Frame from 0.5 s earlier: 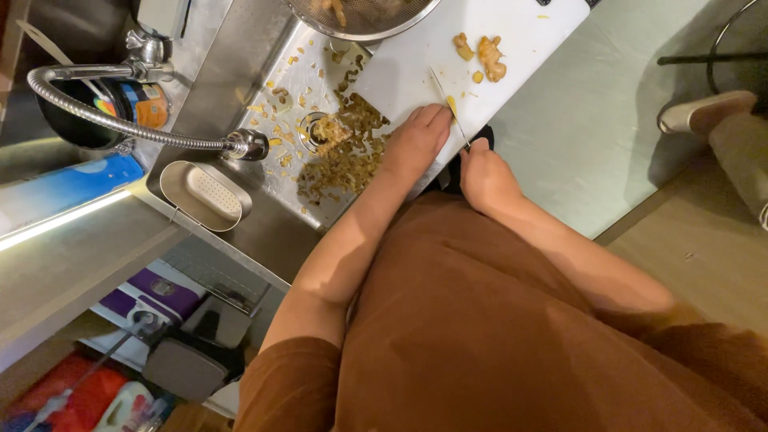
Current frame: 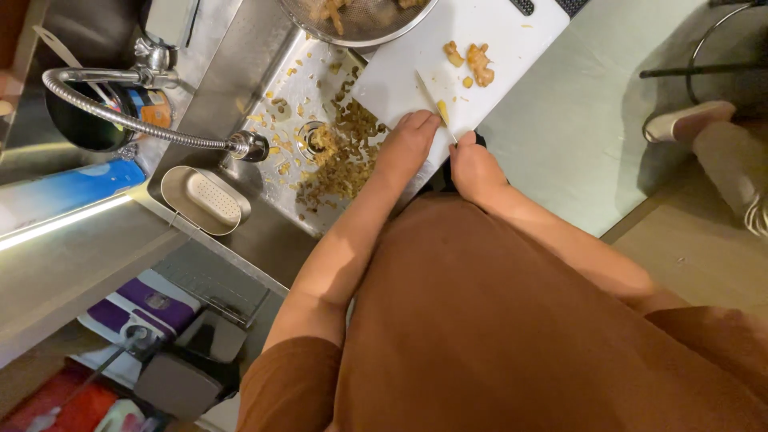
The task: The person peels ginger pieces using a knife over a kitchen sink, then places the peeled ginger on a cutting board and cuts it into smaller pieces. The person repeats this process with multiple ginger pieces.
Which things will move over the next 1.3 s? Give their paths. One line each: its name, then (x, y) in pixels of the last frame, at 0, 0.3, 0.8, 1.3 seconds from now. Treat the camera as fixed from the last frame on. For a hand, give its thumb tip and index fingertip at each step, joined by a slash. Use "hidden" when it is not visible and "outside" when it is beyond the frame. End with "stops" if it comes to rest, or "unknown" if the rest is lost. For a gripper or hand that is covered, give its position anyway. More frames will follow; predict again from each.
kitchen knife with black handle: (439, 114) (439, 121) (448, 128) (449, 121)
small peeled ginger piece: (440, 112) (444, 124) stops
left hand: (435, 130)/(438, 121) (432, 128)/(442, 109) (429, 130)/(440, 109) (440, 124)/(448, 104)
right hand: (448, 149)/(468, 143) (451, 150)/(467, 146) (461, 153)/(479, 149) (464, 142)/(477, 143)

